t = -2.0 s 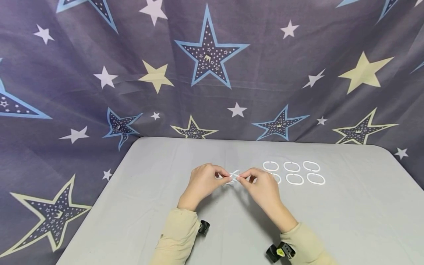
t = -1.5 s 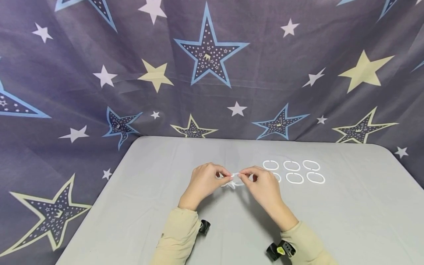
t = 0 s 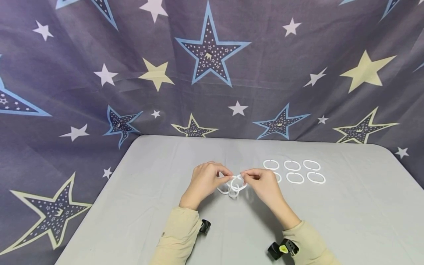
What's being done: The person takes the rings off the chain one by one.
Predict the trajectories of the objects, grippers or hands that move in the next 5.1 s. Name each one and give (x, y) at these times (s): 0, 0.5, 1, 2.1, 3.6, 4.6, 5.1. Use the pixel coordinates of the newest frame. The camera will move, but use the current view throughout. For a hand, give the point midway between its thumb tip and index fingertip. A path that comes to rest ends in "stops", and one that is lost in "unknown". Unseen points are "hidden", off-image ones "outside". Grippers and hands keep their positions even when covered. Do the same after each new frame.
white plastic ring: (240, 181) (244, 178) (256, 166) (254, 165) stops
right hand: (238, 174) (242, 169) (254, 158) (254, 161) (240, 174) stops

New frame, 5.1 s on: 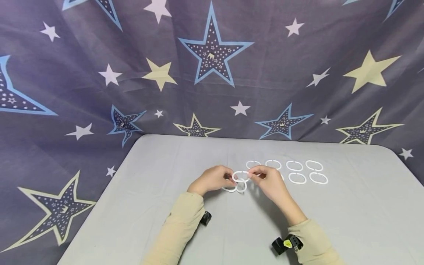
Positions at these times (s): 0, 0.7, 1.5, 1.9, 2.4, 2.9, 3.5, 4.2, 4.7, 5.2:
white plastic ring: (241, 177) (240, 177) (241, 177) (243, 177) (241, 176) (246, 171) (253, 173) (255, 176) stops
white plastic ring: (240, 185) (238, 183) (238, 184) (238, 183) (238, 183) (237, 181) (238, 180) stops
left hand: (232, 183) (228, 181) (229, 178) (230, 177) (231, 178) (229, 176) stops
right hand: (244, 174) (243, 173) (241, 172) (237, 170) (235, 171) (243, 164) (255, 169) (256, 172) (253, 170) (242, 170)

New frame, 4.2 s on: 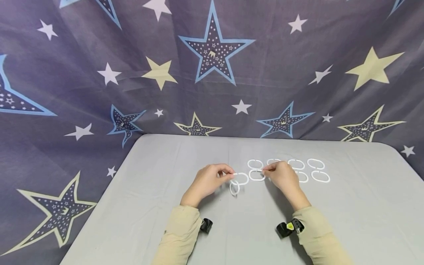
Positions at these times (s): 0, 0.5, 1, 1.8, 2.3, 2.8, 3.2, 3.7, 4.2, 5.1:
white plastic ring: (235, 188) (235, 187) (235, 187) (238, 185) (238, 185) (238, 183) (236, 182) (231, 178) (232, 176) (236, 179)
left hand: (230, 175) (230, 174) (230, 174) (230, 177) (230, 182) (231, 186) (228, 183) (224, 174) (226, 170) (230, 171)
right hand: (258, 171) (255, 169) (244, 169) (242, 172) (241, 172) (242, 170) (243, 170) (243, 170) (242, 170) (240, 173)

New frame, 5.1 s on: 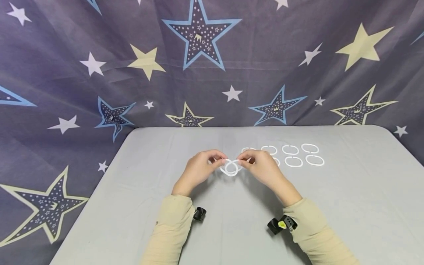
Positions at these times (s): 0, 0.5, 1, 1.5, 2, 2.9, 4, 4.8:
white plastic ring: (234, 166) (235, 169) (235, 171) (234, 172) (235, 171) (239, 158) (229, 150) (229, 152)
right hand: (233, 161) (233, 163) (233, 166) (233, 166) (234, 166) (240, 154) (230, 148) (238, 149)

